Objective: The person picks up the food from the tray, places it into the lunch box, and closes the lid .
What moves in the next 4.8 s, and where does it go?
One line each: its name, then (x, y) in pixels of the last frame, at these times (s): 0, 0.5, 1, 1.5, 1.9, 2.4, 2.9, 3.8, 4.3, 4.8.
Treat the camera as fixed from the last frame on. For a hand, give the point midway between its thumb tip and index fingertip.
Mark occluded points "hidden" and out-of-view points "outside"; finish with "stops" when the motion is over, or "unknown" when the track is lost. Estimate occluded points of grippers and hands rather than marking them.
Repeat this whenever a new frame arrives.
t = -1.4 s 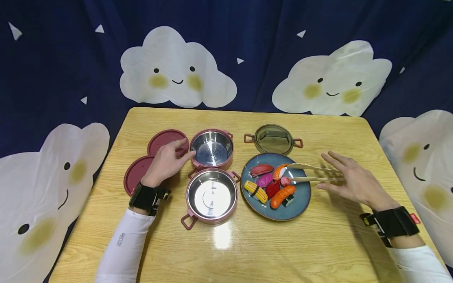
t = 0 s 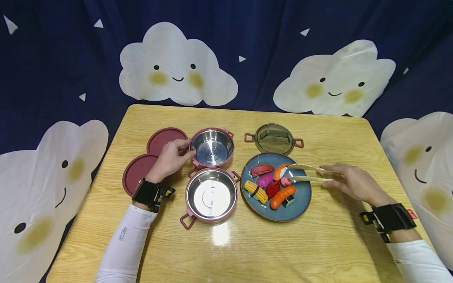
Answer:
cream plastic tongs: (326, 174) (334, 170) (336, 164) (337, 156) (333, 154) (322, 155) (314, 158) (307, 158) stops
right hand: (324, 175) (330, 171) (329, 165) (329, 158) (324, 157) (311, 159) (305, 162) (299, 163) stops

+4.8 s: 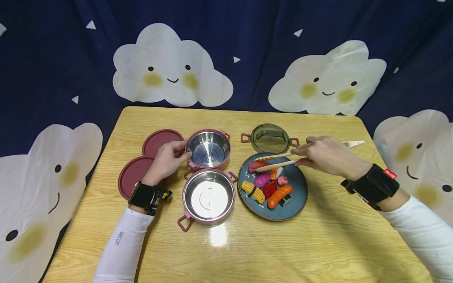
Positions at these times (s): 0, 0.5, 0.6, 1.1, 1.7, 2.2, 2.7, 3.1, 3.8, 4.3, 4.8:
cream plastic tongs: (304, 155) (305, 147) (303, 146) (294, 139) (279, 132) (263, 129) (250, 130) (247, 132) (243, 133) (240, 134) (239, 134)
pinkish-red tuna sushi: (259, 166) (255, 156) (254, 154) (245, 146) (231, 139) (219, 138) (208, 140) (206, 143) (207, 145) stops
right hand: (296, 159) (295, 151) (295, 149) (287, 144) (272, 137) (257, 133) (243, 135) (240, 136) (238, 139) (236, 140) (235, 140)

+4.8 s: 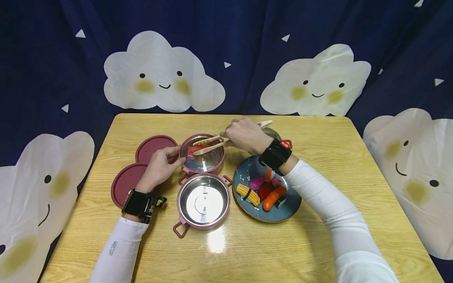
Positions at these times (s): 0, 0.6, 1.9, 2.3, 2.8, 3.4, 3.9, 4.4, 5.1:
cream plastic tongs: (232, 137) (233, 136) (276, 132) (288, 140) (300, 150) (304, 158) (301, 161) (298, 161) (293, 157)
right hand: (228, 143) (229, 141) (269, 138) (281, 146) (291, 156) (296, 168) (294, 170) (291, 169) (287, 168)

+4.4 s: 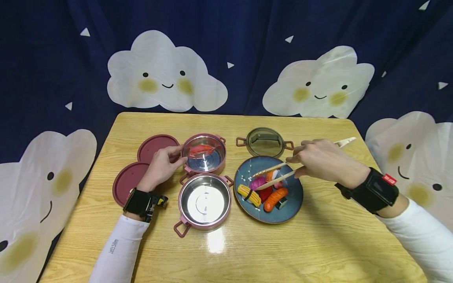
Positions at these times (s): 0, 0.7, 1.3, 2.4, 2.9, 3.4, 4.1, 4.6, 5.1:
cream plastic tongs: (300, 162) (295, 158) (292, 156) (295, 152) (296, 147) (291, 139) (265, 131) (249, 136) (242, 141)
magenta sushi: (258, 183) (258, 183) (257, 183) (250, 172) (246, 163) (238, 153) (213, 145) (204, 151) (199, 156)
right hand: (293, 170) (289, 169) (288, 168) (289, 160) (287, 153) (283, 145) (259, 138) (245, 143) (237, 147)

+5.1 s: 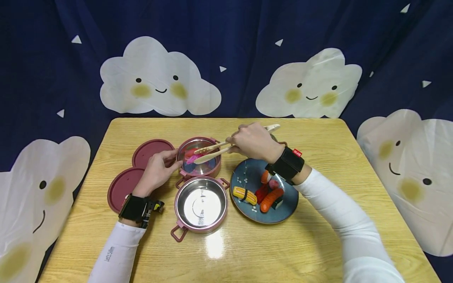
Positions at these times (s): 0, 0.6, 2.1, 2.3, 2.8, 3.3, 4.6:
cream plastic tongs: (236, 143) (230, 145) (240, 144) (250, 143) (270, 148) (288, 160) (299, 180)
right hand: (232, 149) (227, 152) (237, 151) (246, 151) (263, 154) (280, 166) (289, 186)

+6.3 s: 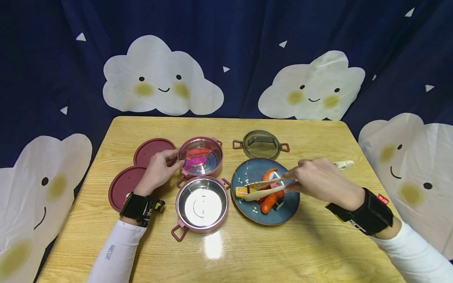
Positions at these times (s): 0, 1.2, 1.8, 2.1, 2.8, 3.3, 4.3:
cream plastic tongs: (296, 179) (293, 154) (277, 142) (268, 137) (246, 135) (240, 141) (230, 148)
yellow egg sushi with black band: (247, 191) (242, 171) (228, 159) (220, 157) (206, 156) (204, 162) (198, 167)
right hand: (286, 187) (283, 163) (270, 153) (260, 149) (241, 146) (236, 152) (228, 157)

